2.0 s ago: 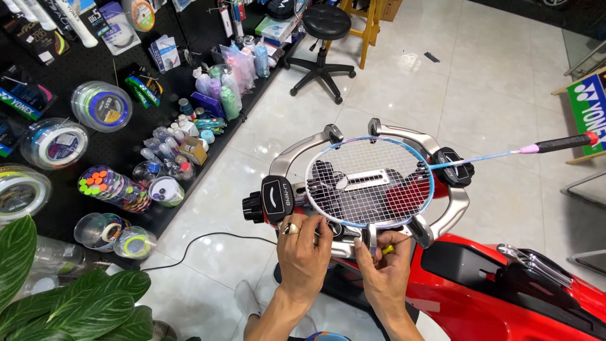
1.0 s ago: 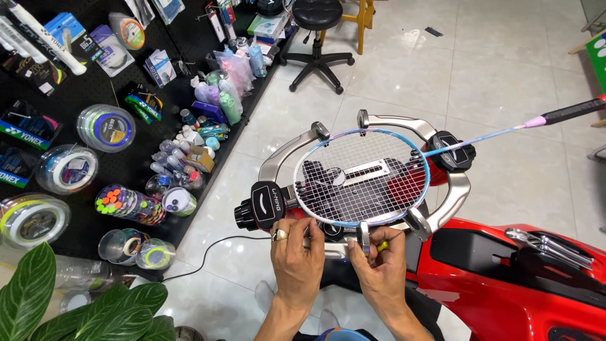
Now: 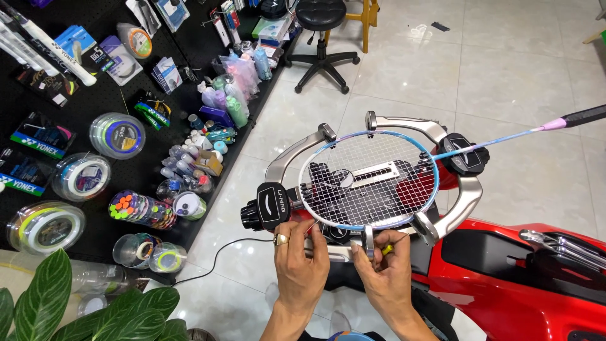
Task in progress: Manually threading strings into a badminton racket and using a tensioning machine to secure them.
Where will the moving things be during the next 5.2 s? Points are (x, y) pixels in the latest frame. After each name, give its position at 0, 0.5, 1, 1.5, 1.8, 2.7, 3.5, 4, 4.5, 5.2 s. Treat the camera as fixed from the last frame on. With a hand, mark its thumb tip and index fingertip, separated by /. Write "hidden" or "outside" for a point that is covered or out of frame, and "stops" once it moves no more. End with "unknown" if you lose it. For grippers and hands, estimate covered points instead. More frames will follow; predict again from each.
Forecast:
blue and pink badminton racket: (369, 179) (368, 179) (368, 179) (370, 180) (368, 181) (362, 180) (357, 188) (353, 186) (349, 184) (348, 185)
silver racket-mounting turntable: (365, 191) (365, 191) (365, 191) (367, 192) (364, 193) (353, 190) (349, 198) (346, 196) stops
yellow-handled awl: (386, 249) (385, 249) (385, 250) (386, 251) (385, 251) hidden (345, 288) (344, 292) (341, 291) (338, 286)
loose white racket string: (311, 228) (311, 229) (312, 230) (311, 231) (317, 231) (327, 243) (329, 261) (328, 268) stops
left hand: (317, 229)/(312, 220) (317, 227)/(314, 222) (316, 227)/(314, 223) (317, 225)/(314, 222) (322, 233)/(312, 222) (300, 257)/(311, 247) (308, 273)/(316, 261) stops
right hand: (354, 247)/(375, 241) (354, 247)/(374, 242) (351, 249)/(372, 242) (353, 251)/(374, 244) (353, 251)/(373, 243) (326, 245)/(343, 246) (345, 254)/(352, 255) (346, 255)/(353, 257) (344, 254)/(350, 258) (340, 253)/(346, 255)

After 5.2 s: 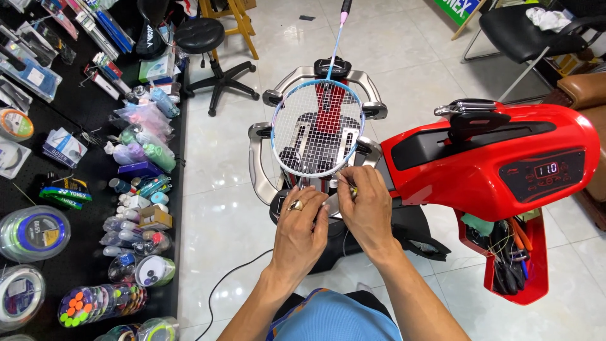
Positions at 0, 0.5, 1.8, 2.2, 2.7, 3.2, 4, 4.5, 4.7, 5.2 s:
blue and pink badminton racket: (317, 128) (317, 128) (317, 125) (330, 119) stops
yellow-handled awl: (353, 190) (348, 188) (350, 182) (364, 196) (427, 232) (469, 247) (519, 265) stops
orange-handled cutting pliers: (519, 236) (519, 236) (519, 236) (519, 236) (519, 236) (512, 219) (563, 220) (449, 300) (435, 321) (433, 336)
loose white racket string: (333, 192) (330, 191) (329, 184) (340, 185) (389, 228) (287, 221) (356, 254) (418, 285) (412, 300) (412, 312)
left hand: (324, 208)/(325, 197) (323, 210)/(323, 197) (322, 205)/(322, 193) (334, 191)/(333, 181) (370, 231)/(372, 231) (358, 283)/(355, 284) (387, 280)/(381, 272) (416, 291)/(418, 293) (409, 305)/(414, 309) (408, 319)/(413, 323)
right hand: (340, 179)/(344, 178) (337, 178)/(340, 175) (335, 174)/(339, 175) (347, 186)/(347, 184) (409, 233)/(409, 228) (506, 234)/(513, 231) (541, 223)/(543, 235) (451, 301)/(422, 303) (429, 323)/(415, 340) (421, 335)/outside

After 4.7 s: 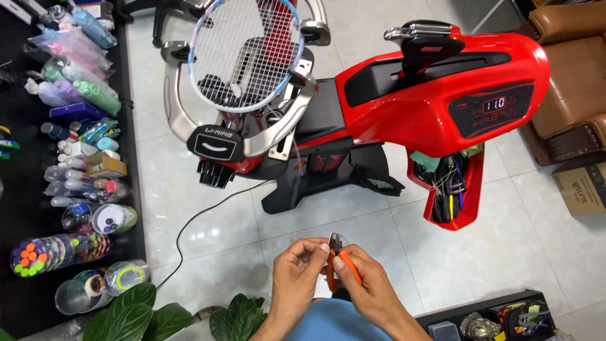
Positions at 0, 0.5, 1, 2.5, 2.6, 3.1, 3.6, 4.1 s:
blue and pink badminton racket: (245, 51) (245, 51) (245, 51) (233, 60) (237, 59) (236, 47) (242, 50) (243, 50)
silver racket-mounting turntable: (246, 72) (246, 72) (246, 72) (239, 82) (243, 80) (247, 66) (251, 67) (251, 67)
orange-handled cutting pliers: (339, 259) (336, 272) (351, 260) hidden hidden hidden hidden hidden
loose white racket string: (329, 240) (327, 251) (341, 240) (259, 132) (261, 136) (241, 118) stops
left hand: (324, 245)/(330, 248) (321, 257)/(327, 260) (334, 248)/(339, 250) (254, 137)/(246, 133) (250, 134)/(244, 128) (243, 126)/(233, 118) (239, 122)/(235, 122) (239, 121)/(233, 121)
right hand: (339, 260)/(329, 275) (330, 271)/(322, 289) (343, 260)/(335, 276) (306, 102)/(312, 84) (288, 97)/(298, 86) (282, 94)/(296, 90) (283, 101)/(295, 97) (284, 101)/(297, 98)

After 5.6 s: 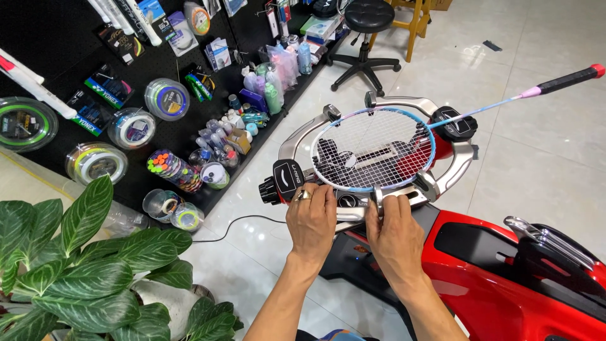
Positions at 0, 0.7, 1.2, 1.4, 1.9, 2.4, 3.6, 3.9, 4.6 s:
loose white racket string: (334, 190) (332, 186) (332, 185) (331, 182) (336, 177) (324, 166) (327, 162) stops
right hand: (370, 205)/(381, 208) (366, 206)/(377, 203) (355, 192)/(351, 179) (345, 190)/(337, 173) (348, 177)/(346, 174) (324, 158)/(332, 162) (348, 145)/(336, 155) (349, 143)/(336, 153) (339, 145)/(330, 151)

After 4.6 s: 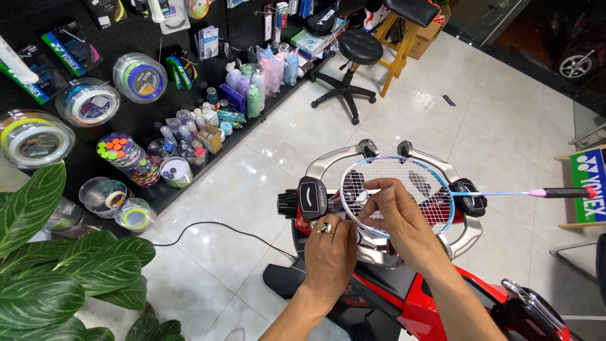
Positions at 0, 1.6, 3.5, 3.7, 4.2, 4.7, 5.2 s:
loose white racket string: (363, 197) (358, 210) hidden (441, 188) (432, 251) stops
left hand: (351, 230)/(350, 223) (352, 225)/(349, 221) (335, 241)/(335, 221) (336, 248)/(335, 224) (338, 255)/(332, 235) (341, 258)/(334, 239) (338, 253)/(336, 242)
right hand: (387, 190)/(363, 189) (358, 211)/(361, 209) unknown

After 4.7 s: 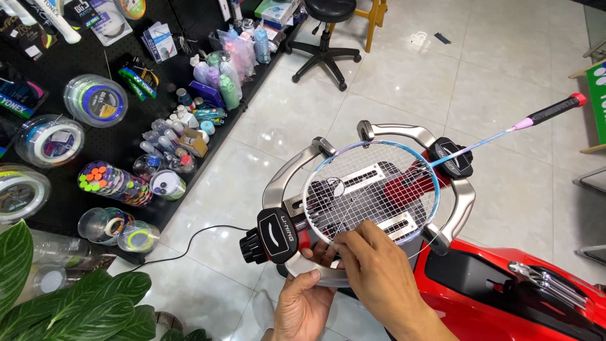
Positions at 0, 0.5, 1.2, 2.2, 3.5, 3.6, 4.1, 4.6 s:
loose white racket string: (417, 258) (419, 254) (427, 256) (422, 247) (335, 238) (332, 219) (327, 223) (327, 223)
left hand: (318, 272)/(310, 250) (312, 271)/(310, 256) (315, 274)/(312, 253) (319, 271)/(316, 248) (319, 270)/(318, 228) stops
right hand: (342, 252)/(340, 242) (343, 253)/(343, 247) (348, 259)/(340, 235) (340, 265)/(336, 224) (337, 250)/(331, 213) (341, 227)/(332, 205) (329, 224)/(328, 217) (330, 223)/(328, 218)

